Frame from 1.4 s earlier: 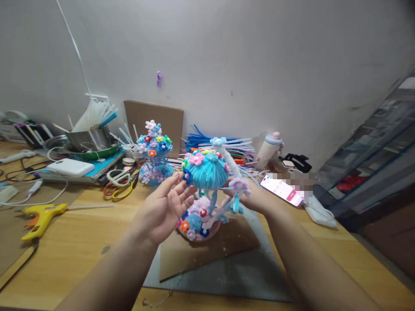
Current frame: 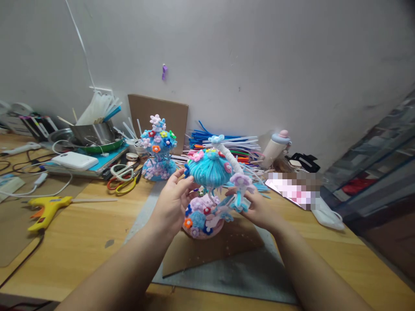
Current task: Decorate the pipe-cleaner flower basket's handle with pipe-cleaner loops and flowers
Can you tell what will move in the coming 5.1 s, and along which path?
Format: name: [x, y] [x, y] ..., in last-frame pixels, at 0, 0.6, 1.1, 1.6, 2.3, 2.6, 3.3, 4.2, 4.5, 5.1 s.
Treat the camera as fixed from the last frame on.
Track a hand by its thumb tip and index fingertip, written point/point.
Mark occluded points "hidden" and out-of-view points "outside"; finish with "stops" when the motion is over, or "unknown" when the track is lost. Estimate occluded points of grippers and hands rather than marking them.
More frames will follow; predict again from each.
left hand: [194, 177]/[186, 171] [195, 179]/[203, 184] [197, 170]/[182, 163] [197, 174]/[179, 163] [215, 193]/[211, 181] [215, 155]/[223, 143] [218, 152]/[213, 153] [216, 153]/[213, 149] [224, 155]/[210, 151] [216, 153]/[210, 143]
right hand: [235, 204]/[230, 201] [237, 197]/[227, 193] [248, 171]/[242, 169] [221, 154]/[217, 160] [219, 155]/[218, 161] [217, 155]/[217, 160] [219, 156]/[218, 162] [218, 154]/[218, 162] [219, 155]/[215, 165] [217, 158]/[216, 166]

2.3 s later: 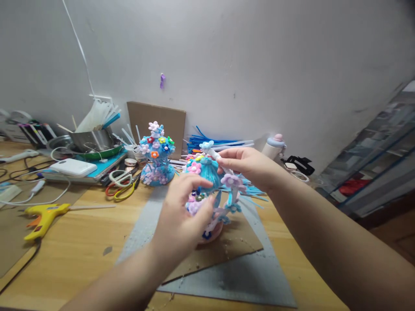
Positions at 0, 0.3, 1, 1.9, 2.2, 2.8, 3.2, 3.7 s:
left hand: [212, 197]/[208, 185] [211, 161]/[218, 149] [214, 157]/[209, 158] [213, 158]/[210, 155] [220, 160]/[207, 157] [213, 158]/[207, 148] [211, 157]/[205, 150] [200, 139]/[192, 145]

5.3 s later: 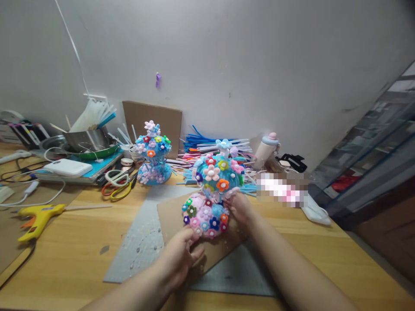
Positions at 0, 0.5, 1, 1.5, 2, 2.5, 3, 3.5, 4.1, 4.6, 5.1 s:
pipe-cleaner flower basket with blue dome and pink base: [213, 194] [211, 193] [212, 191] [215, 193] [213, 188] [212, 185] [213, 186] [213, 188] [213, 188] [219, 189] [226, 200]
left hand: [199, 237]/[200, 226] [191, 226]/[190, 210] [198, 187]/[195, 157] [200, 190]/[201, 163] [198, 156]/[202, 154] [212, 153]/[207, 148] [210, 149]/[203, 167] [205, 170]/[199, 166] [218, 154]/[214, 160] [243, 159]/[236, 165] [253, 168]/[245, 175]

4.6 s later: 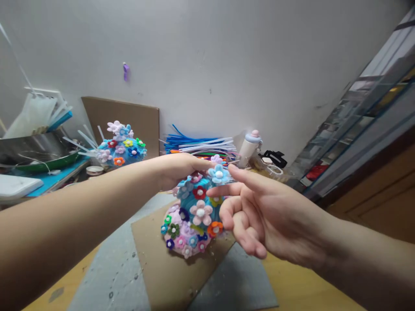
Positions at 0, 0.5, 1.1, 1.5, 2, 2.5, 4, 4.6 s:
pipe-cleaner flower basket with blue dome and pink base: [196, 210] [207, 220] [206, 221] [207, 222] [205, 223] [199, 214] [190, 205] [201, 208]
left hand: [224, 169]/[217, 175] [236, 178]/[228, 185] [240, 182]/[231, 188] [219, 174]/[221, 171] [230, 180]/[225, 182] [223, 168]/[218, 167] [190, 158]/[193, 155] [150, 194]/[155, 193]
right hand: [227, 168]/[212, 195] [242, 185]/[246, 206] [237, 192]/[242, 207] [234, 190]/[249, 208] [232, 187]/[249, 217] [227, 171]/[251, 186] [226, 164]/[237, 171] [226, 201]/[224, 197]

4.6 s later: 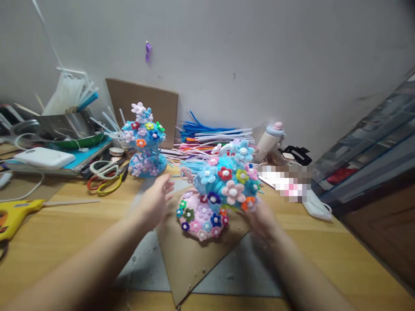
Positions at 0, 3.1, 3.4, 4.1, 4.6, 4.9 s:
pipe-cleaner flower basket with blue dome and pink base: [217, 194] [211, 181] [207, 182] [211, 175] [213, 177] [208, 178]
left hand: [169, 175]/[174, 175] [213, 198]/[182, 147] [215, 191]/[170, 152] [202, 161]/[186, 142] [206, 165]/[191, 145] [202, 169]/[187, 148]
right hand: [245, 190]/[242, 186] [238, 211]/[227, 199] [223, 207]/[214, 182] [213, 209]/[204, 181] [212, 219]/[202, 192] [204, 219]/[193, 193]

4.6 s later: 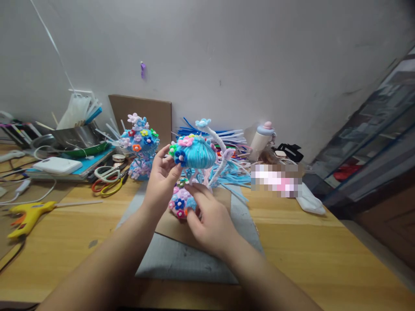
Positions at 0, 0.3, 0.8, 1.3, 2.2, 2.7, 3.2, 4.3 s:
pipe-cleaner flower basket with blue dome and pink base: [191, 173] [188, 174] [186, 176] [189, 175] [181, 173] [179, 174] [179, 175] [182, 174]
left hand: [182, 162]/[172, 146] [179, 165]/[169, 149] [161, 174]/[162, 159] [168, 185]/[168, 177] [183, 174]/[183, 169] [185, 172]/[185, 167] [182, 171]/[183, 173] [180, 170]/[183, 175]
right hand: [191, 209]/[183, 186] [185, 210]/[176, 188] [237, 179]/[232, 170] [227, 165]/[225, 154] [194, 175]/[190, 164] [191, 173]/[187, 169] [189, 179]/[185, 174] [189, 194]/[183, 178]

